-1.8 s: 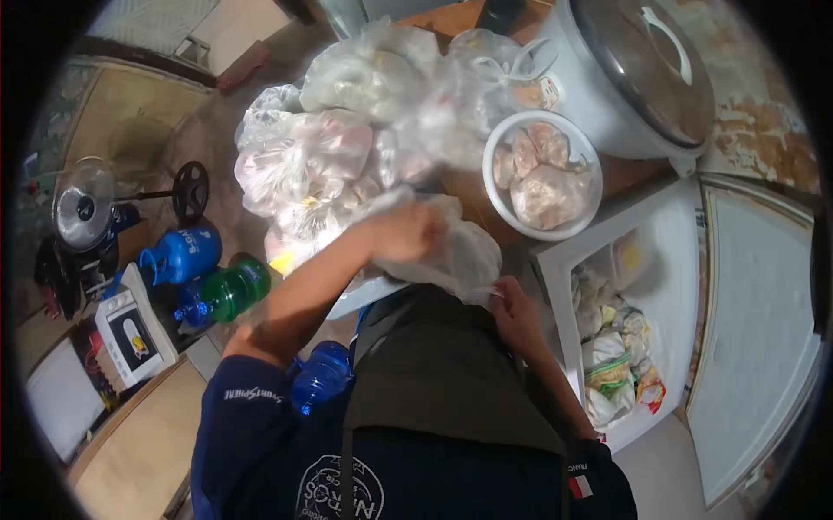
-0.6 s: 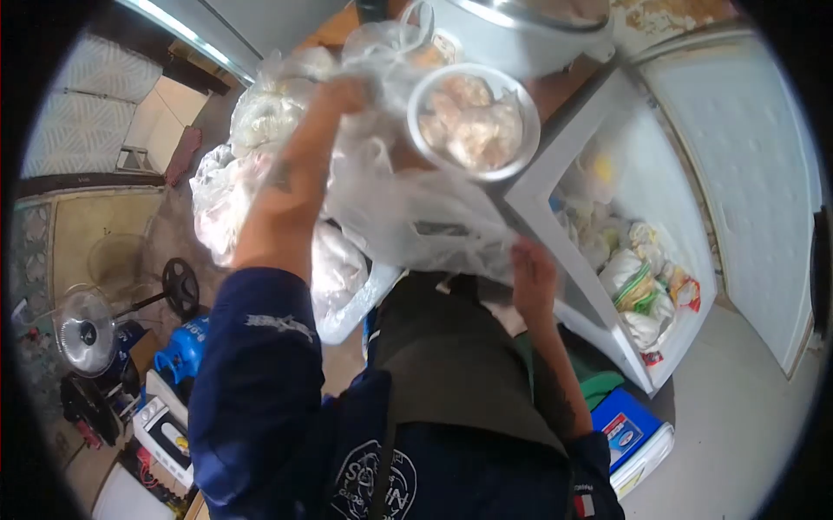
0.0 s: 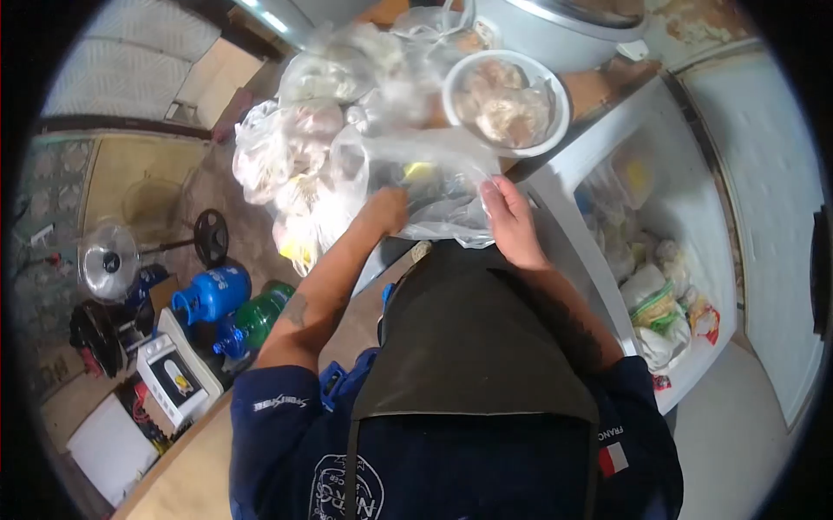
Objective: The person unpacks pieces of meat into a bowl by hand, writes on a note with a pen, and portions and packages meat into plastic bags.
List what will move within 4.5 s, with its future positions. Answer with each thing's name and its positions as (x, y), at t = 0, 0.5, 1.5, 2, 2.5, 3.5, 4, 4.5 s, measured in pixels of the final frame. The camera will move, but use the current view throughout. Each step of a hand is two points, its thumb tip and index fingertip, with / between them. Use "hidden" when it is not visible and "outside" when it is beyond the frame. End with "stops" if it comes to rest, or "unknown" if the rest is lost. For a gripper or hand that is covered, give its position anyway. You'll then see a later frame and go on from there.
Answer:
large translucent plastic bag: (416, 185) (427, 189) (437, 180) (463, 189) (450, 168) (462, 129) (455, 168) (488, 166)
yellow paper note: (418, 172) (425, 171) (447, 168) (463, 163) (381, 10) (432, 77) stops
large plastic-wrapped meat clump: (512, 118) (512, 118) (512, 118) (512, 118) (512, 118) (434, 177) (427, 168) (444, 157)
small wrapped meat piece: (495, 77) (495, 77) (495, 77) (495, 77) (495, 77) (495, 77) (495, 77) (510, 84)
left hand: (397, 211)/(399, 206) (413, 163)/(411, 160) (442, 189)/(443, 150) (458, 175)/(451, 161) (367, 3)/outside (410, 145)/(435, 125) (442, 186)/(429, 178) (508, 116)/(542, 83)
right hand: (483, 189)/(478, 189) (489, 188)/(492, 170) (475, 176)/(481, 168) (519, 178)/(520, 177) (501, 213)/(482, 195) (522, 147)/(514, 135) (520, 183)/(509, 169) (549, 181)/(548, 160)

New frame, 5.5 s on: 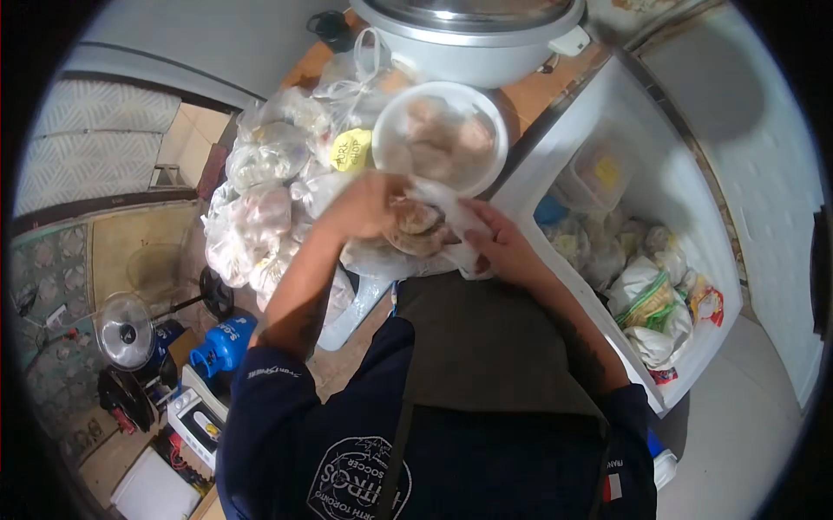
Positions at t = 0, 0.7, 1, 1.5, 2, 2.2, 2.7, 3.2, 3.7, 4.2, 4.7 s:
large translucent plastic bag: (404, 237) (405, 222) (398, 212) (400, 221) (435, 222) (420, 212) (411, 220) (423, 222) (415, 229) (440, 230) (426, 222)
small wrapped meat piece: (416, 226) (430, 225) (427, 211) hidden hidden hidden hidden hidden hidden hidden hidden
small wrapped meat piece: (419, 130) (418, 128) (410, 122) (400, 219) (419, 215) (427, 214) hidden hidden hidden hidden hidden
small wrapped meat piece: (475, 135) (475, 135) (475, 135) (475, 135) (453, 127) (400, 124) hidden hidden hidden hidden hidden
flat wrapped meat piece: (436, 161) (436, 161) (436, 161) (436, 161) (436, 161) (436, 161) (436, 161) (433, 166) (440, 155) (451, 153) (387, 228)
left hand: (410, 204)/(411, 185) (421, 129)/(432, 115) (385, 136)/(399, 113) (430, 117)/(425, 116) (457, 119)/(459, 122) (378, 112)/(403, 113) (407, 232)/(406, 230) (435, 171)/(444, 136) (454, 163)/(439, 134) (476, 166)/(449, 133) (368, 220)/(409, 197)
right hand: (467, 235)/(458, 209) (473, 223)/(461, 198) (480, 202)/(477, 171) (462, 233)/(446, 202) (486, 229)/(476, 200) (489, 212)/(486, 179) (469, 252)/(439, 212) (476, 249)/(455, 212) (473, 234)/(458, 200) (485, 246)/(472, 208) (484, 230)/(472, 170)

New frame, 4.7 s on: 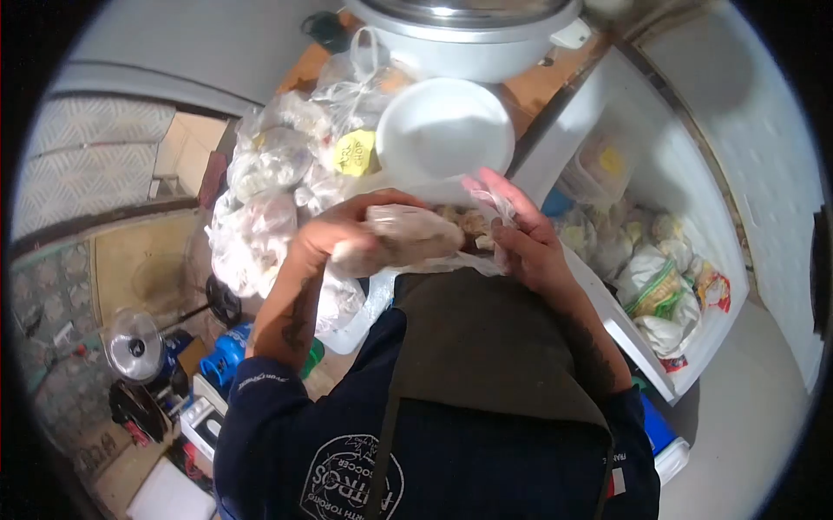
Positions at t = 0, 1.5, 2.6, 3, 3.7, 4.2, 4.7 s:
large translucent plastic bag: (440, 227) (343, 286) (361, 251) (357, 269) (366, 281) (363, 262) (343, 270)
left hand: (382, 228)/(421, 202) (263, 275)/(258, 260) (393, 238)/(392, 212) (296, 261)/(285, 187) (310, 276)/(286, 252) (288, 214)/(279, 205) (294, 214)/(282, 217)
right hand: (499, 233)/(484, 172) (421, 334)/(352, 321) (442, 334)/(391, 308) (441, 328)/(394, 298) (442, 318)/(403, 270) (425, 316)/(380, 274) (345, 371)/(296, 378)

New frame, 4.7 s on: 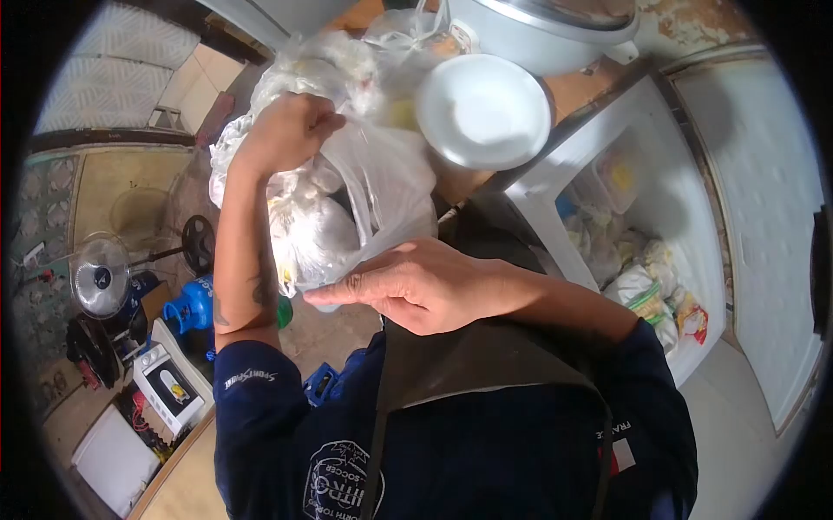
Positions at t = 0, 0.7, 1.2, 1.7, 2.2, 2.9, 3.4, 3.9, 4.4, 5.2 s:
large translucent plastic bag: (385, 188) (397, 197) (376, 159) (399, 193) (391, 171) (382, 137) stops
large plastic-wrapped meat clump: hidden hidden hidden hidden (368, 169) (413, 125) (453, 123) (451, 69) (454, 80) (502, 87)
left hand: (339, 124)/(323, 126) (326, 131)/(356, 106) (385, 190)/(387, 167) (342, 159)/(330, 137) (311, 156)/(313, 142) (403, 122)/(385, 96) (444, 107)/(439, 97) (402, 49)/(426, 47) (415, 59)/(407, 58) (500, 117)/(466, 61)
right hand: (373, 298)/(314, 294) (394, 160)/(400, 179) (358, 165)/(361, 137) (371, 170)/(384, 140) (383, 188)/(374, 135) (437, 115)/(449, 77) (479, 108)/(478, 108) (516, 168)/(523, 153) (516, 102)/(513, 94) (562, 81)/(534, 79)

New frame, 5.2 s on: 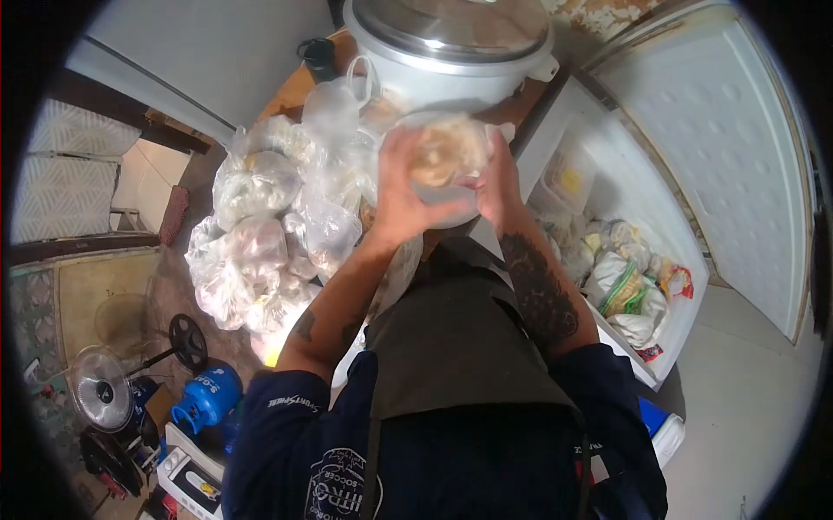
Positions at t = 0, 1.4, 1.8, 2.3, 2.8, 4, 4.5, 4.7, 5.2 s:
large plastic-wrapped meat clump: (445, 151) (444, 154) (440, 149) (448, 156) (440, 133) (445, 159) (442, 154) (430, 180) (328, 451)
left hand: (451, 182)/(407, 135) (396, 145)/(420, 147) (391, 151)/(394, 142) (437, 181)/(445, 137) (441, 157)/(442, 136) (440, 175)/(432, 159) (433, 144)/(414, 137) (413, 162)/(401, 156) (315, 478)/(305, 456)
right hand: (498, 129)/(471, 131) (517, 195)/(518, 195) (535, 162)/(533, 164) (531, 199)/(531, 194) (581, 221)/(578, 213) (472, 187)/(449, 150) (458, 176)/(450, 137) (463, 147)/(442, 150) (468, 234)/(471, 246)

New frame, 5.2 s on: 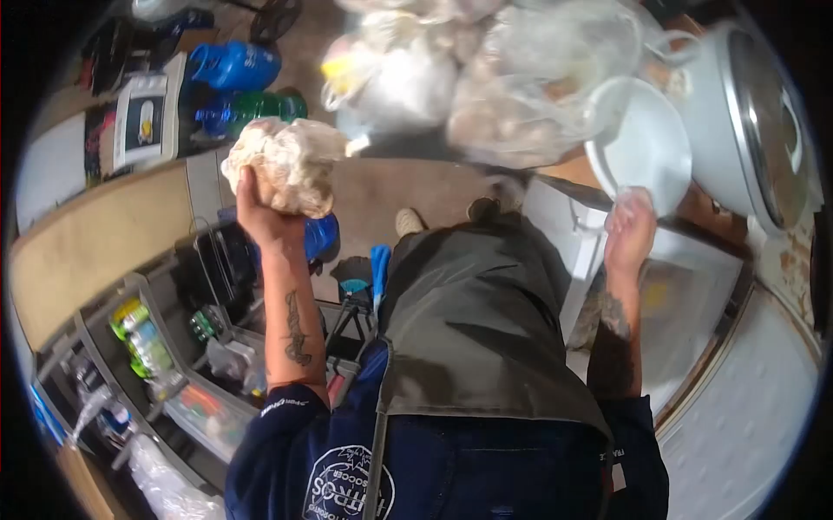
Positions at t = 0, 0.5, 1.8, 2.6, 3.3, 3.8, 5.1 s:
large plastic-wrapped meat clump: (286, 165) (322, 205) (401, 216) (420, 187) (660, 159) (680, 154) (648, 185)
left hand: (243, 170)/(262, 146) (302, 210)/(307, 200) (404, 221)/(397, 212) (384, 190)/(397, 137) (666, 133)/(648, 107) (676, 180)/(650, 112) (649, 218)/(638, 146)
right hand: (638, 192)/(626, 200) (421, 179)/(433, 188) (493, 242)/(500, 247) (454, 212)/(457, 168) (696, 195)/(656, 139) (677, 185)/(704, 147) (676, 214)/(670, 177)

